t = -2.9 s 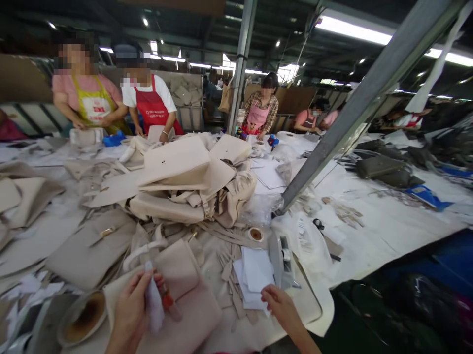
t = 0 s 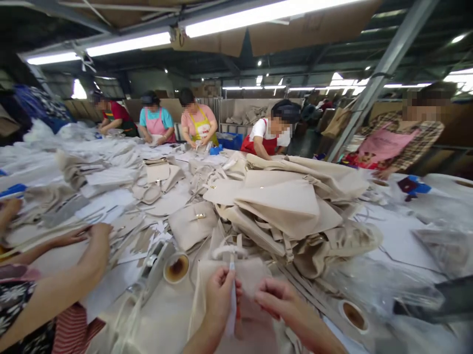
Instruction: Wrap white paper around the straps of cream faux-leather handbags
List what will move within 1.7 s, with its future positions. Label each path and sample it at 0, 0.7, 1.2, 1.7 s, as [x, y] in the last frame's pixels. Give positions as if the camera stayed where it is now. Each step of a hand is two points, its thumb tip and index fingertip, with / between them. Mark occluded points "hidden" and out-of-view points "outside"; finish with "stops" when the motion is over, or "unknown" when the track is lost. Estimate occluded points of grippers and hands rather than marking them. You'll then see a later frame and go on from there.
cream faux-leather handbag: [240, 300] [232, 306] [227, 309] [230, 306]
white wrapping paper: [231, 300] [228, 283] [226, 310] [227, 310]
left hand: [239, 268]/[236, 279] [235, 284]/[231, 272] [228, 279]/[223, 284] [232, 287]/[221, 287]
right hand: [257, 300]/[263, 312] [233, 277]/[238, 282] [223, 279]/[227, 271] [228, 272]/[225, 270]

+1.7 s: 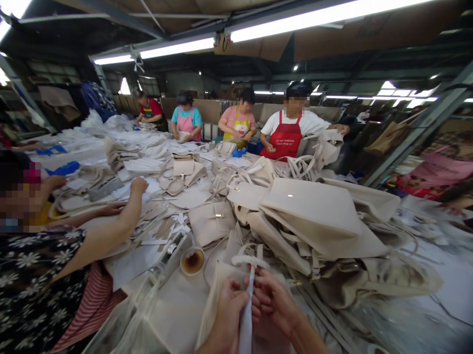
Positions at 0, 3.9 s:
cream faux-leather handbag: [248, 310] [332, 228]
left hand: [254, 292]/[241, 289] [258, 311]/[264, 312]

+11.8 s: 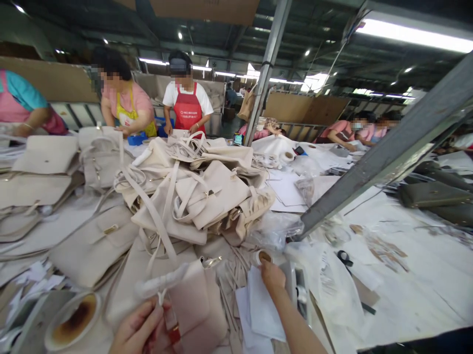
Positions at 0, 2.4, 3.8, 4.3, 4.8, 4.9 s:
cream faux-leather handbag: [181, 313] outside [163, 347] [164, 340] [160, 340] [160, 340]
white wrapping paper: [265, 305] [196, 342] [184, 329] [174, 333] [168, 327] [169, 325]
left hand: [162, 307]/[169, 310] outside/[158, 346] [168, 314]/[172, 303] [156, 294]/[171, 304] [158, 306]/[156, 315] [156, 306]/[155, 315]
right hand: [261, 264]/[262, 265] [206, 327]/[202, 331] unknown

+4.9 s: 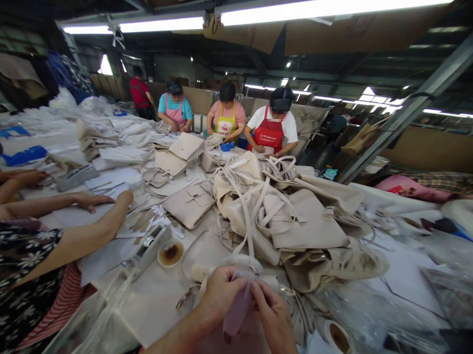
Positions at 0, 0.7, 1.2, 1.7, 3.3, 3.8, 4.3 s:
cream faux-leather handbag: [244, 310] [240, 308] [243, 316] [245, 309] [256, 311] [255, 309] [251, 309]
white wrapping paper: [239, 305] [241, 310] [245, 313] [249, 307] [239, 292] [241, 288] [241, 287]
left hand: [244, 282]/[242, 287] [246, 279]/[245, 280] [258, 284]/[250, 285] [253, 283]/[248, 287] [249, 279]/[240, 272] [248, 275]/[240, 268] [242, 286]/[246, 288]
right hand: [253, 283]/[245, 281] [247, 278]/[243, 283] [250, 301]/[253, 277] [273, 313]/[262, 305] outside outside unknown

